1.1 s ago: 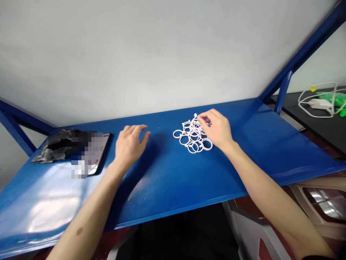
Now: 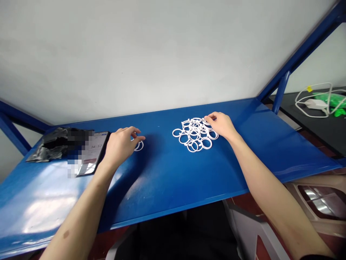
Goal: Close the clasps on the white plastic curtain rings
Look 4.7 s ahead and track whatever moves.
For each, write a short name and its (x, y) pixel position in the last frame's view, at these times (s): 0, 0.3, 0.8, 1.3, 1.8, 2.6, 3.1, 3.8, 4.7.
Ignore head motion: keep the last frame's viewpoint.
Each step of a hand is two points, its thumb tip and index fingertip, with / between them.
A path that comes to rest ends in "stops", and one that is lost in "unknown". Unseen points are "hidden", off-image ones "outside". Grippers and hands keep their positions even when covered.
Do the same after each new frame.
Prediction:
white plastic curtain ring: (138, 146) (136, 151) (135, 148) (167, 160) (166, 154) (170, 144) (173, 139) (171, 144) (172, 147)
white plastic curtain ring: hidden (141, 147) (139, 142) (165, 152) (164, 148) (149, 142) stops
left hand: (143, 136)/(140, 134) (141, 137)/(141, 136) (138, 135)/(138, 136) (167, 143)/(166, 143) (165, 138)/(162, 139) (163, 141)/(165, 137) (163, 140)/(162, 132) (168, 141)/(166, 138) (170, 143)/(168, 143)
right hand: (205, 117)/(206, 120) (206, 116)/(208, 115) (188, 126)/(188, 122) (171, 152)/(171, 147) (164, 164)/(174, 154) (173, 146)/(176, 151) (173, 148)/(174, 149) (172, 151)/(173, 149) (176, 144)/(174, 146)

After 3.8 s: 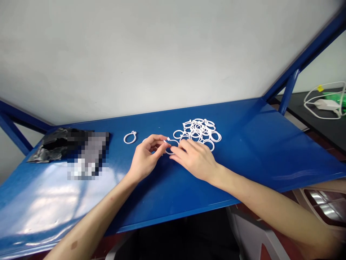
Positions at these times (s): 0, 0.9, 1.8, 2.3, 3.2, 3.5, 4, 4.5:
white plastic curtain ring: (172, 147) (174, 151) (209, 120) (208, 123) hidden hidden hidden hidden
white plastic curtain ring: (149, 145) (149, 145) (148, 143) (147, 141) (168, 151) (170, 154) (171, 156) (192, 129)
left hand: (169, 143)/(166, 140) (170, 146)/(169, 145) (150, 143)/(153, 137) (148, 140)/(152, 135) (168, 145)/(167, 143) (168, 149)/(169, 151) (169, 153)/(173, 152) (130, 136)/(133, 130)
right hand: (173, 154)/(174, 152) (177, 147)/(175, 149) (208, 117)/(207, 119) (205, 119)/(206, 122) (174, 150)/(171, 150) (176, 154)/(171, 157) (175, 155)/(172, 158) (188, 126)/(187, 127)

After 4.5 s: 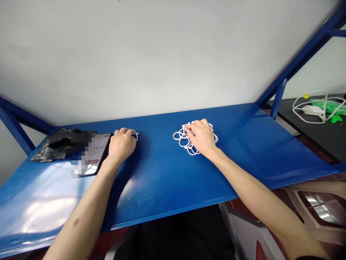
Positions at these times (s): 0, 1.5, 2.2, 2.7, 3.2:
white plastic curtain ring: (132, 137) (179, 134) (178, 131) stops
left hand: (132, 137)/(134, 132) (164, 141)/(164, 140) (159, 140)/(160, 138) (158, 140)/(160, 137) (158, 150)/(160, 146)
right hand: (187, 128)/(186, 129) (179, 135)/(179, 137) (193, 121)/(191, 123) (220, 131)/(216, 130) (212, 137)/(214, 132)

